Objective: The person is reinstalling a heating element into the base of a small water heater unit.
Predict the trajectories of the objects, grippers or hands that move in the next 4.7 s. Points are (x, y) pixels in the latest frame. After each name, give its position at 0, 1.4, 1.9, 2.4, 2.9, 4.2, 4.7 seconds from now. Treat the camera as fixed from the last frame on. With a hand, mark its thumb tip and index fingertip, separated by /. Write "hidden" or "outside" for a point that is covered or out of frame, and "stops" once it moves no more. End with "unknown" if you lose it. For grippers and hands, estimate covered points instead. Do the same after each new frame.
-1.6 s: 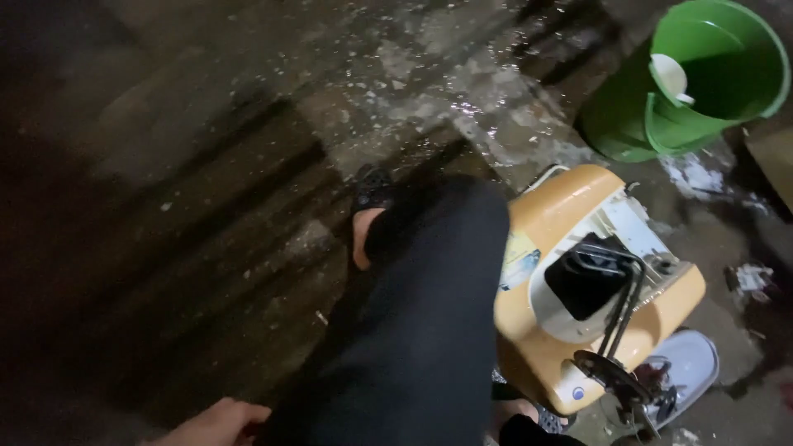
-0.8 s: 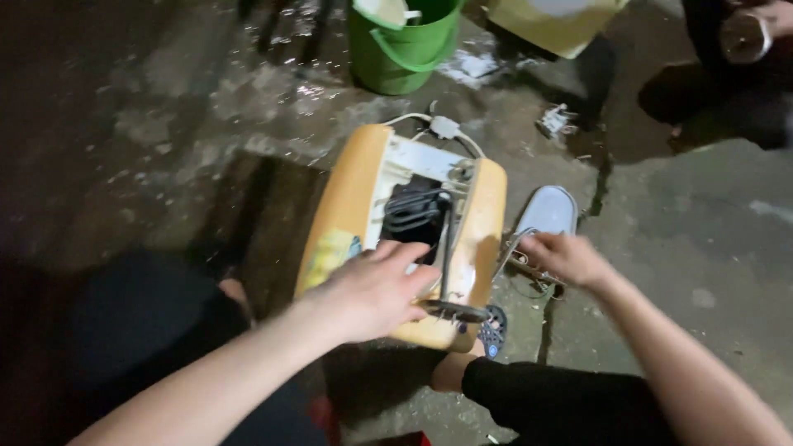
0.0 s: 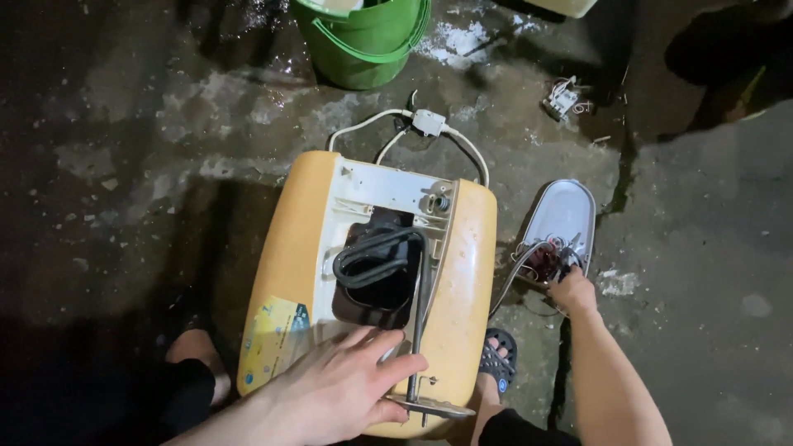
dark looped heating element with oval metal flange: (415, 310) (376, 340) (299, 311) (202, 276) (331, 205) (293, 203) (259, 201)
black oval rubber gasket: (566, 264) (509, 372) (503, 319) (450, 381) outside stops
left hand: (402, 419)/(421, 365) (357, 383)/(367, 375) (290, 380)/(266, 338) (214, 371)/(225, 297) (347, 286)/(344, 231) (366, 264)/(341, 201) (363, 262)/(329, 207)
right hand: (555, 287)/(572, 280) (550, 274)/(548, 262) (561, 243)/(541, 229) (459, 323)/(484, 293) (408, 249)/(351, 258) (366, 321)/(406, 207) (353, 329)/(404, 208)

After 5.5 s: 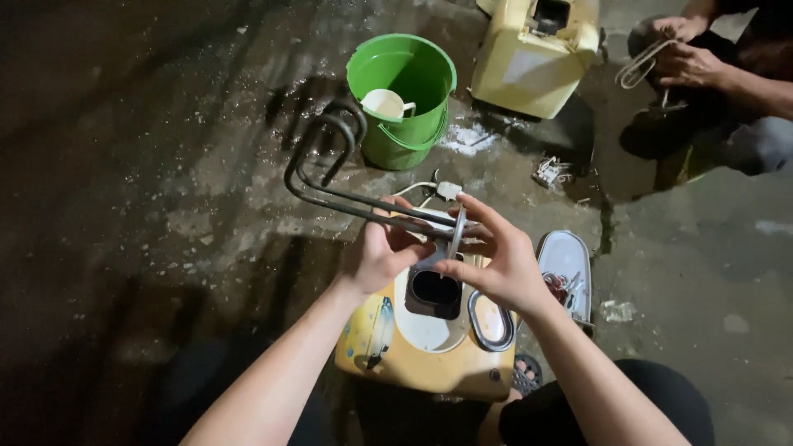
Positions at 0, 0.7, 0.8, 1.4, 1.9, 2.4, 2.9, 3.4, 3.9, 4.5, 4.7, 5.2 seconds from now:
dark looped heating element with oval metal flange: (372, 204) (379, 221) (375, 216) (373, 231) (369, 233) (373, 231) (358, 215) (357, 217) (378, 225) (461, 229) (464, 242) (469, 274)
left hand: (433, 250)/(412, 214) (438, 247)/(422, 218) (439, 249)/(423, 220) (432, 253)/(423, 224) (429, 254)/(422, 225) (421, 243)/(423, 223) (402, 220)/(407, 210) (399, 219)/(403, 207) (417, 234)/(422, 237) (380, 231)/(350, 197) (333, 197)/(289, 177) (386, 227)/(360, 190)
right hand: (434, 276)/(460, 197) (440, 280)/(468, 208) (441, 282)/(468, 207) (437, 284)/(459, 214) (436, 285)/(454, 216) (437, 287)/(456, 215) (450, 257)/(456, 222) (453, 242)/(456, 212) (428, 294)/(431, 227) (482, 298)/(480, 260) (488, 308)/(489, 268) (474, 263)/(486, 255)

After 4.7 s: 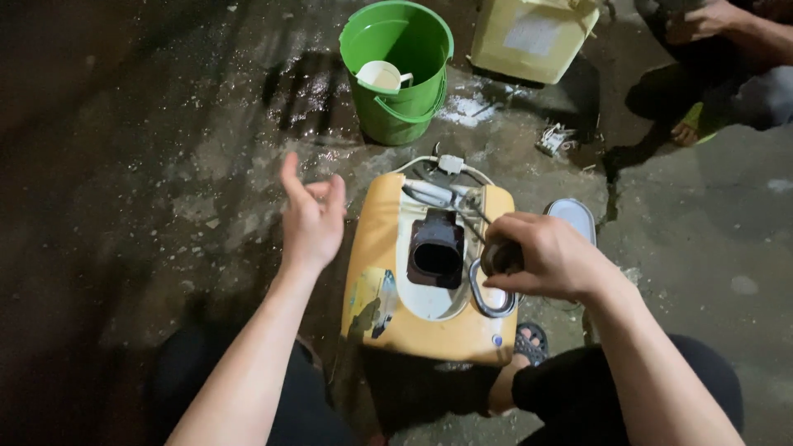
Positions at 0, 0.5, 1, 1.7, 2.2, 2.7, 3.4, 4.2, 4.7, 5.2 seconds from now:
dark looped heating element with oval metal flange: (468, 221) (475, 252) (479, 233) (478, 230) (479, 225) (472, 246) (475, 254) (468, 254) (469, 248) (430, 253)
left hand: (332, 180)/(288, 162) (388, 208)/(361, 172) (405, 227)/(387, 191) (407, 243)/(394, 203) (429, 262)/(420, 231) (416, 262)/(419, 243) (423, 276)/(428, 244) (390, 282)/(388, 250) (359, 298)/(355, 274) (363, 301)/(357, 276)
right hand: (495, 286)/(495, 245) (479, 240)/(491, 233) (484, 212)/(501, 214) (545, 164)/(518, 201) (581, 158)/(536, 179) (543, 193)/(523, 206) (541, 224)/(526, 228) (506, 248)/(516, 227) (494, 262)/(503, 226) (420, 283)/(436, 235)

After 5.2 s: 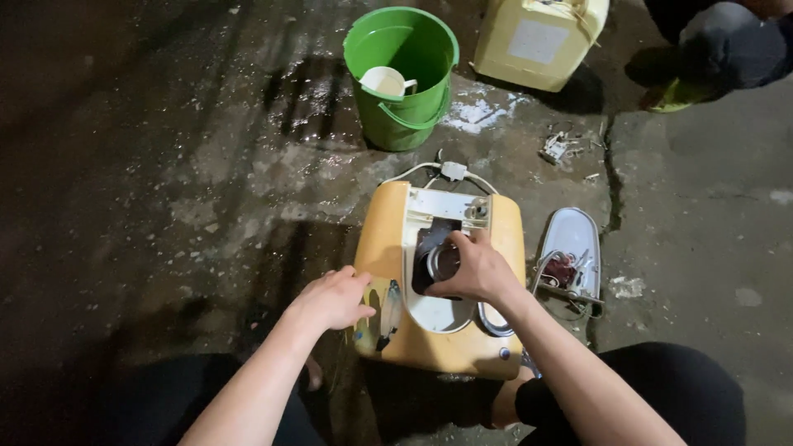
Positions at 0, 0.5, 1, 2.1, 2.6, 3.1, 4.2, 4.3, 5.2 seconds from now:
black oval rubber gasket: (497, 317) (497, 317) (497, 317) (497, 317) (497, 317) (489, 295) (437, 253) (419, 255) (384, 265)
left hand: (372, 310)/(365, 284) (369, 313)/(365, 288) (376, 314)/(370, 292) (387, 308)/(383, 284) (416, 294)/(417, 275) (432, 288)/(443, 263) (413, 247)/(408, 234) (396, 244)/(395, 234) (362, 255)/(366, 245)
right hand: (430, 292)/(447, 243) (448, 297)/(445, 246) (448, 295)/(447, 259) (471, 276)/(465, 245) (508, 299)/(515, 269) (498, 313)/(513, 302) (457, 266)/(464, 267) (448, 265)/(454, 262) (450, 289)/(454, 270)

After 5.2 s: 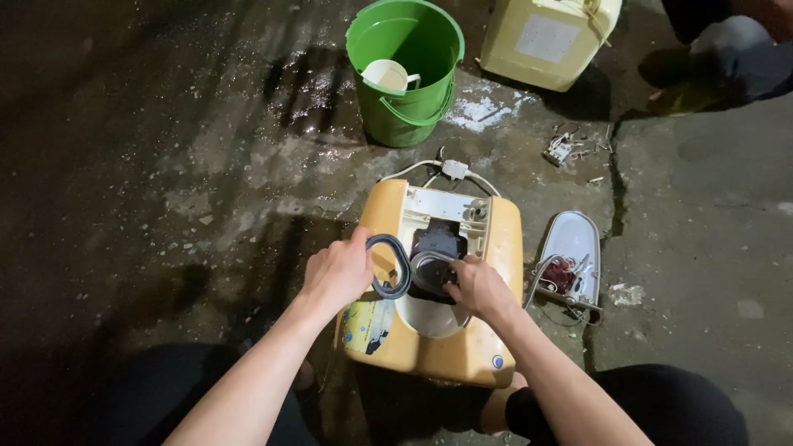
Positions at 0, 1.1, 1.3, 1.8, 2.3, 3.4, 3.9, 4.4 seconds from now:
black oval rubber gasket: (387, 266) (393, 260) (392, 252) (387, 257) (391, 260) (449, 239) (422, 219) (393, 224)
left hand: (364, 254)/(368, 244) (369, 256)/(372, 242) (368, 254)/(371, 241) (367, 256)/(372, 236) (372, 260)/(374, 234) (420, 252)/(416, 234) (403, 233)/(397, 213) (374, 238)/(365, 218)
right hand: (452, 290)/(456, 271) (455, 281)/(452, 263) (454, 278)/(453, 261) (457, 278)/(457, 265) (452, 276)/(456, 255) (478, 243)/(479, 230) (464, 253)/(465, 241) (455, 283)/(450, 258)

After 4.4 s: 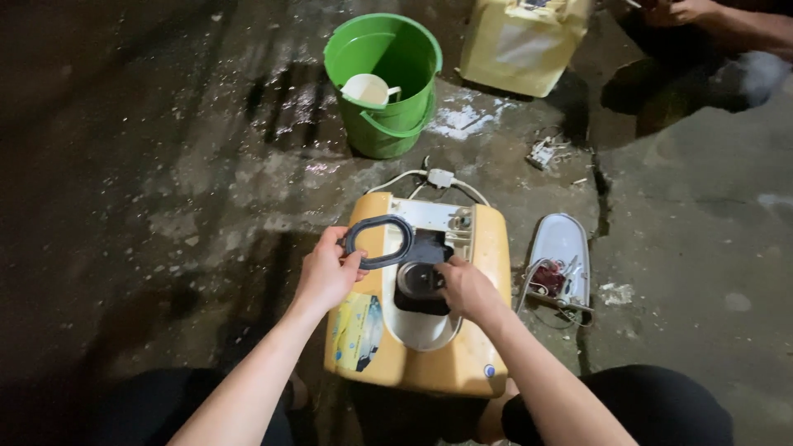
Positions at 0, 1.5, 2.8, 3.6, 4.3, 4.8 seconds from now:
black oval rubber gasket: (378, 242) (390, 244) (427, 274) (425, 279) stops
left hand: (361, 256)/(351, 235) (373, 257)/(366, 236) (390, 287)/(405, 277) (392, 289)/(405, 280) (387, 290)/(402, 282) (382, 297)/(401, 264)
right hand: (445, 296)/(440, 271) (440, 304)/(438, 267) (447, 284)/(452, 259) (447, 286)/(453, 267) stops

